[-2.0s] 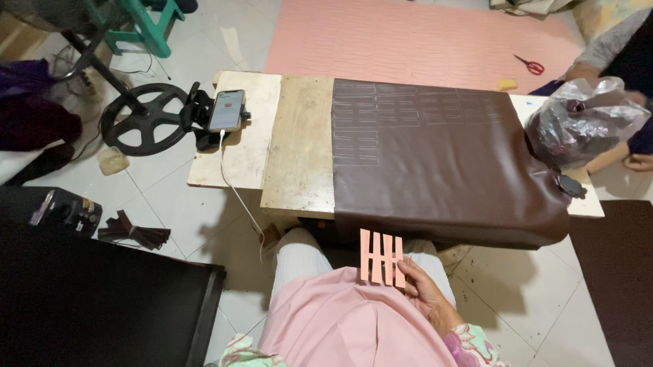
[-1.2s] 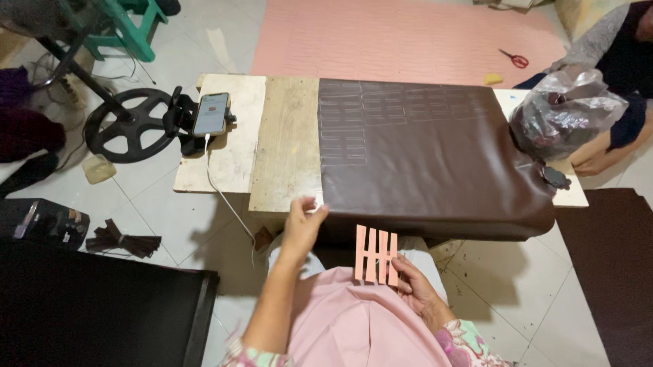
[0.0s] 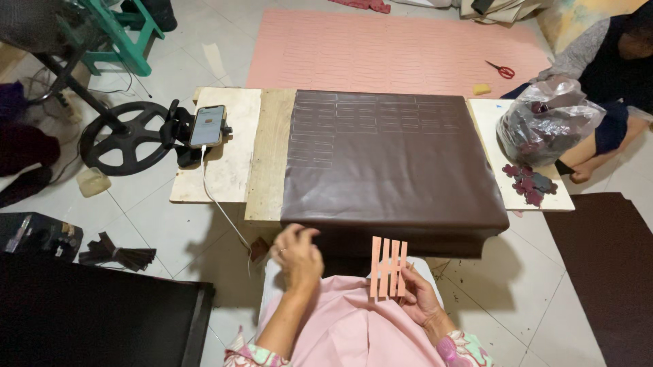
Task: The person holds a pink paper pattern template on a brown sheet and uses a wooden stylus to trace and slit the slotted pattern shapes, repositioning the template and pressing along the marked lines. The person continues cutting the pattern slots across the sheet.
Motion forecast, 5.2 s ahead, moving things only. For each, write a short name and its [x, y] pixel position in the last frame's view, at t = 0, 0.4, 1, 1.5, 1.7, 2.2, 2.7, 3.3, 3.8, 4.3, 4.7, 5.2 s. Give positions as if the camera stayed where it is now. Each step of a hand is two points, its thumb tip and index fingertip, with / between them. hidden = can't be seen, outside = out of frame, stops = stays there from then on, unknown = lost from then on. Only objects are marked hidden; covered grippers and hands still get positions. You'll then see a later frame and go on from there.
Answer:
pink slotted paper template: [389, 268] [386, 262] [370, 172] [359, 151] [359, 157] [359, 161] stops
thin wooden stylus: hidden hidden hidden hidden hidden [375, 141] [377, 137] [384, 135] [391, 132] [398, 130] [405, 133] [415, 120]
left hand: [314, 242]/[316, 225] [338, 239]/[329, 226] [333, 152]/[325, 131] [340, 129]/[319, 106] [332, 125]/[318, 109] [313, 120]/[309, 115] [313, 117]/[305, 84] [289, 111]/[290, 93] [362, 174]/[366, 145] [366, 174]/[364, 149] [378, 198]/[370, 161] [365, 176]/[365, 152]
right hand: [398, 259]/[390, 254] [400, 259]/[393, 252] [380, 159]/[379, 156] [356, 136]/[365, 137] [358, 140]/[368, 142] [362, 136]/[372, 144] [365, 127]/[372, 139] [374, 124]/[380, 135] [407, 110]/[397, 120] [430, 116]/[402, 127] [436, 119]/[407, 130] [428, 115]/[413, 116]

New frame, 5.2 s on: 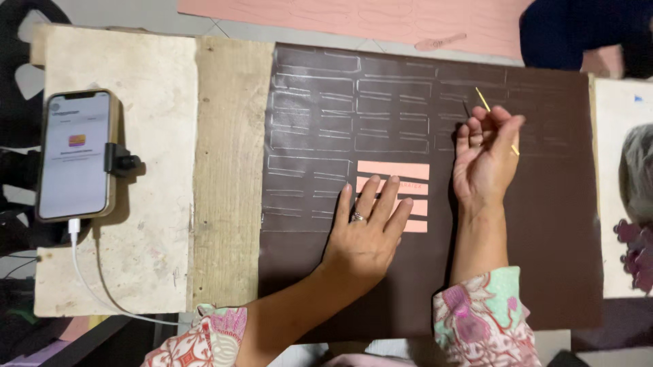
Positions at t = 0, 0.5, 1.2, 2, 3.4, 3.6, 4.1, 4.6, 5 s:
thin wooden stylus: [497, 120] [446, 152] [429, 158] [425, 159] [408, 162] [399, 165] [391, 169] [392, 169] [397, 169]
left hand: [398, 239]/[405, 200] [397, 228]/[404, 193] [412, 246]/[419, 217] [339, 167]/[352, 147] [405, 252]/[390, 199] [406, 251]/[390, 200] [404, 249]/[381, 211] stops
right hand: [526, 119]/[494, 112] [430, 161]/[429, 150] [413, 176]/[411, 162] [407, 180]/[405, 164] [397, 158]/[386, 151] [390, 162]/[380, 153] [380, 163]/[372, 157] [380, 165]/[371, 162] [386, 166]/[374, 162]

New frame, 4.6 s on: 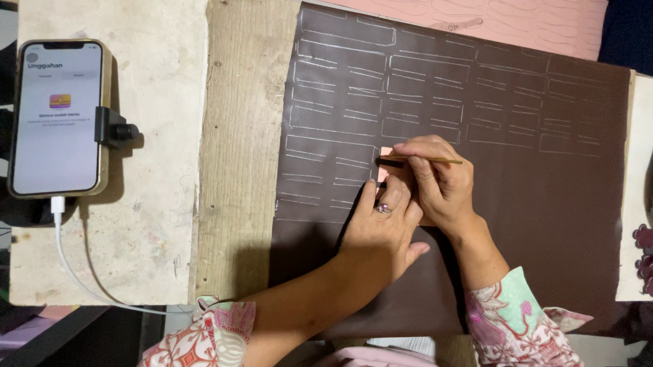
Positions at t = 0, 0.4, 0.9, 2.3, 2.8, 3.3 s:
thin wooden stylus: [422, 158] [428, 158] [423, 158] [430, 160] [429, 162] [437, 160]
left hand: [424, 246]/[399, 200] [425, 248]/[403, 203] [425, 246]/[401, 201] [413, 215]/[415, 187] [383, 179]/[395, 160] [379, 179]/[393, 159]
right hand: [409, 152]/[400, 148] [416, 153]/[403, 148] [411, 150]/[400, 148] [418, 156]/[409, 152] [417, 157]/[408, 154] [429, 155]/[422, 154]

